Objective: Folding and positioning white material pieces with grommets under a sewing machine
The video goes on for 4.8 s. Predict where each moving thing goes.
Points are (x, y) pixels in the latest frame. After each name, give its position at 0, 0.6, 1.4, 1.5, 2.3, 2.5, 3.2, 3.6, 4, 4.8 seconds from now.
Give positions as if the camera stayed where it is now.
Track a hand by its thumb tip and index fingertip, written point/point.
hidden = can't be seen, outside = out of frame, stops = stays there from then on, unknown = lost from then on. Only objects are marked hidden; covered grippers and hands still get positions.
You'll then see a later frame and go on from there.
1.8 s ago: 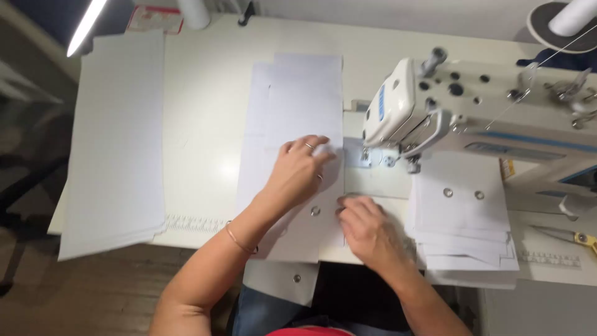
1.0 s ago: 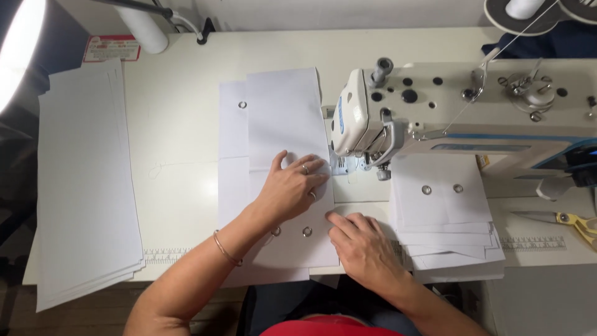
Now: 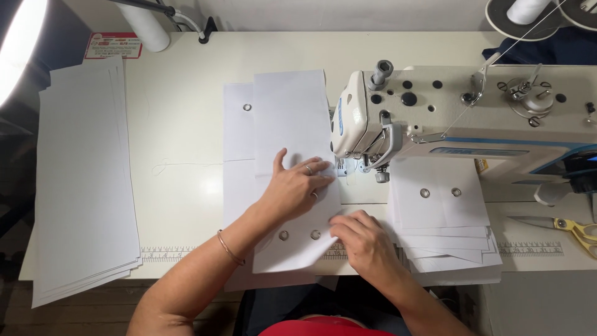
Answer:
white fabric panel with two grommets: (294, 168) (301, 162) (302, 159) (302, 159) (300, 156) stops
left hand: (325, 189)/(333, 180) (325, 179)/(337, 172) (323, 177)/(337, 170) (322, 178)/(338, 171) (329, 189)/(334, 167) (326, 187)/(332, 165) (328, 193)/(331, 170) (324, 194)/(325, 163) (260, 186)/(242, 154) (248, 183)/(247, 158)
right hand: (337, 231)/(333, 234) (348, 225)/(341, 230) (344, 224)/(339, 229) (350, 226)/(340, 230) (505, 209)/(549, 191) (510, 208)/(544, 193) (518, 218)/(544, 195) (401, 237)/(384, 232) (358, 231)/(340, 239) (356, 235)/(341, 241)

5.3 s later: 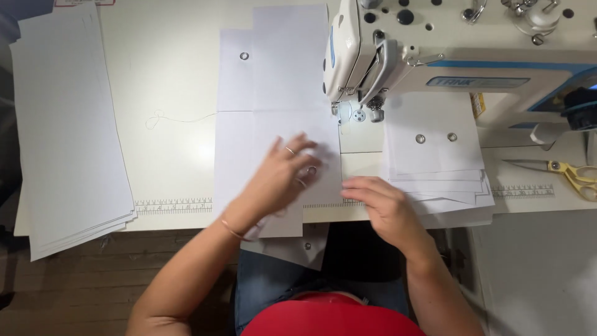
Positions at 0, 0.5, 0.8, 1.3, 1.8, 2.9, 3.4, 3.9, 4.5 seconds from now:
white fabric panel with two grommets: (294, 105) (295, 103) (293, 99) (294, 89) (293, 73) (290, 49) (290, 37) (288, 27) (286, 22)
white fabric panel with two grommets: (236, 128) (236, 128) (236, 128) (236, 114) (236, 101) (237, 75) (237, 61) (237, 52) (235, 46)
left hand: (316, 179)/(319, 169) (327, 202)/(331, 180) (325, 195)/(330, 177) (324, 185)/(329, 168) (322, 169)/(328, 152) (320, 142)/(328, 124) (319, 128)/(326, 111) (318, 116)/(325, 98) (317, 109)/(326, 93)
right hand: (365, 193)/(341, 196) (354, 202)/(340, 201) (348, 202)/(338, 197) (345, 191)/(339, 186) (358, 177)/(339, 169) (364, 146)/(335, 139) (366, 140)/(335, 124) (364, 136)/(337, 117) (362, 134)/(335, 114)

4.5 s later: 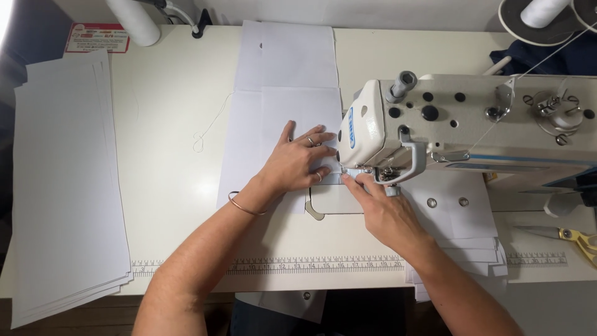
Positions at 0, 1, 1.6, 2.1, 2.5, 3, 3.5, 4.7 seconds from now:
white fabric panel with two grommets: (299, 88) (299, 87) (295, 87) (296, 89) (298, 87) (291, 91) (236, 147) (228, 173)
white fabric panel with two grommets: (247, 108) (246, 109) (246, 109) (246, 109) (246, 109) (242, 112) (207, 158) (196, 174)
white fabric panel with two grommets: (278, 306) (278, 306) hidden hidden hidden hidden hidden (210, 323)
left hand: (327, 171)/(335, 155) (325, 167)/(332, 154) (327, 171)/(333, 156) (323, 171)/(329, 156) (323, 170)/(329, 155) (284, 158)/(266, 121) (233, 205)/(209, 171) outside

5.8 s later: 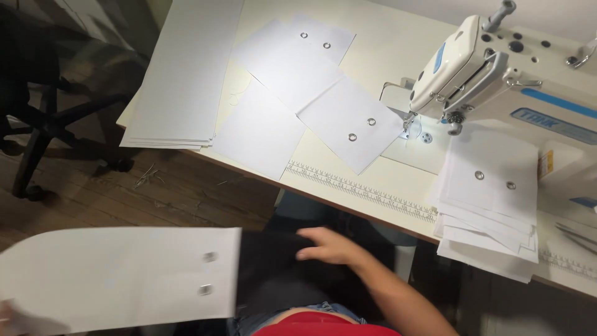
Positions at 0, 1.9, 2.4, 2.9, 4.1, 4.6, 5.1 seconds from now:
white fabric panel with two grommets: (315, 91) (315, 91) (315, 91) (311, 84) (303, 117) (302, 112) (304, 108)
right hand: (295, 257)/(291, 245) (251, 252)/(237, 252) (354, 184)/(340, 172) (363, 170)/(353, 159) (401, 186)/(385, 171) (401, 185)/(385, 172) (403, 182)/(383, 168)

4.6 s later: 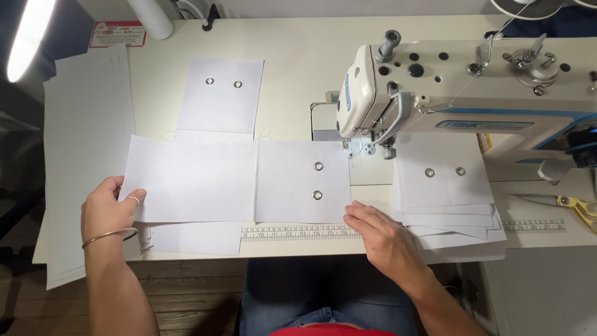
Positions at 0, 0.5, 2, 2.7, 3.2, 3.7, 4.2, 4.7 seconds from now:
white fabric panel with two grommets: (240, 181) (240, 175) (242, 134) (240, 121) (239, 121) (242, 123) (242, 126) (252, 223)
left hand: (138, 193)/(131, 185) (139, 189)/(134, 183) (140, 149)/(139, 152) (140, 135)/(140, 133) (145, 139)/(142, 137) (149, 141)/(146, 139) (146, 143)/(142, 143) outside/(163, 282)
right hand: (365, 223)/(345, 216) (366, 218)/(342, 212) (366, 184)/(346, 171) (365, 174)/(348, 156) (358, 180)/(348, 161) (406, 161)/(411, 169) (389, 180)/(402, 192) (335, 284)/(319, 243)

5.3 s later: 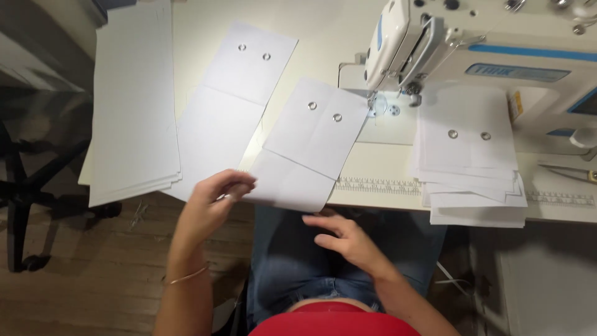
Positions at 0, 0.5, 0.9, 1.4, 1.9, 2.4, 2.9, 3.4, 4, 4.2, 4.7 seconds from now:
white fabric panel with two grommets: (297, 175) (319, 187) (322, 185) (334, 189) (335, 188) (331, 172) (333, 155) (335, 139) (337, 125) (337, 121) (333, 112)
left hand: (245, 190)/(253, 185) (270, 170)/(279, 148) (286, 149)/(290, 144) (351, 176)/(350, 141) (351, 174)/(350, 137) (350, 159)/(353, 123) (350, 142)/(354, 107) (352, 126)/(353, 92) (353, 109)/(353, 78) (351, 108)/(361, 90) (372, 135)/(367, 102)
right hand: (317, 241)/(307, 222) (353, 242)/(346, 232) (388, 215)/(376, 210) (379, 201)/(368, 193) (375, 206)/(364, 196) (371, 199)/(360, 190) (366, 194)/(356, 187) (365, 188)/(357, 181) (363, 181)/(356, 175) (361, 184)/(353, 175) (422, 163)/(418, 150)

